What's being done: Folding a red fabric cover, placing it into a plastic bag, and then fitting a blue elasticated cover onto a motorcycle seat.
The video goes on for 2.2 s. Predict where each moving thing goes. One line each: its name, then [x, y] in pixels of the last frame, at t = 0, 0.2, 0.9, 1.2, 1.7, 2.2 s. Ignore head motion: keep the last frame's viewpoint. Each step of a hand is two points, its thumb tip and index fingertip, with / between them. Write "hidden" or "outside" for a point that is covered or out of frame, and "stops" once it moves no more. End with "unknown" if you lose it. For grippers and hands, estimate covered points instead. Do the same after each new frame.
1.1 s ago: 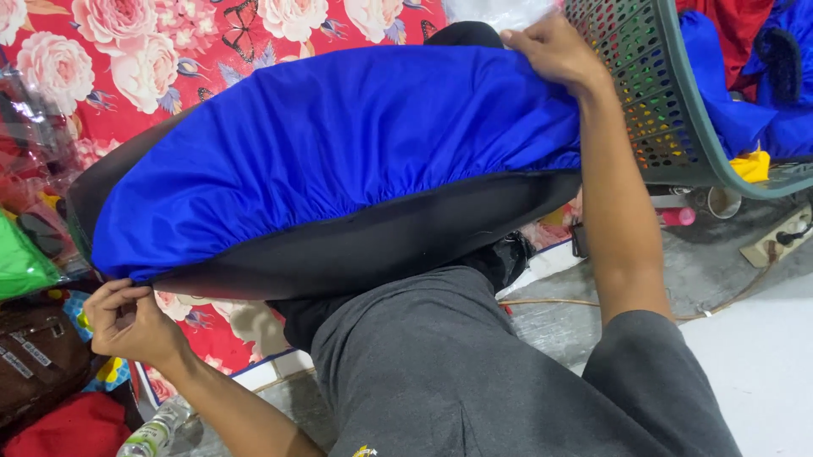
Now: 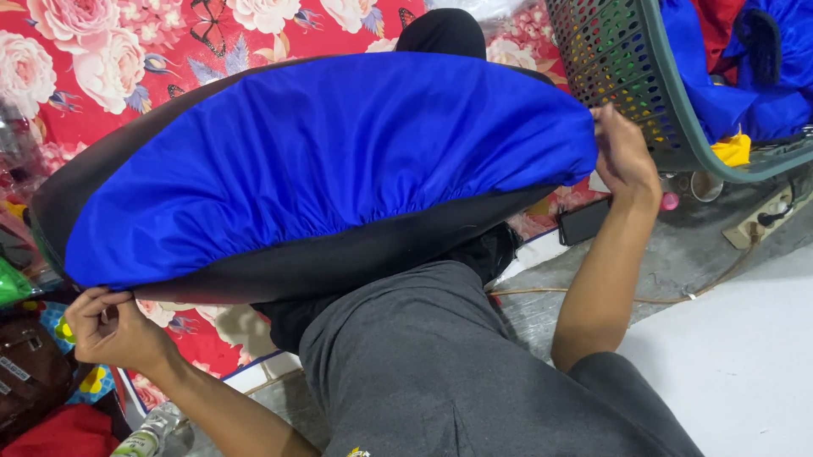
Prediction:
blue elasticated seat cover: [333, 152] [328, 156] [324, 149] [324, 149] [314, 145] [334, 151]
left hand: [121, 296]/[125, 296] [124, 298]/[126, 296] [144, 322]/[133, 326] [287, 255]/[267, 248] [275, 206]/[278, 205] [293, 211]/[304, 203]
right hand: [605, 106]/[587, 116] [575, 161]/[586, 135] [605, 140]/[619, 120] [391, 210]/[396, 202] [332, 196]/[319, 191] [332, 206]/[331, 202]

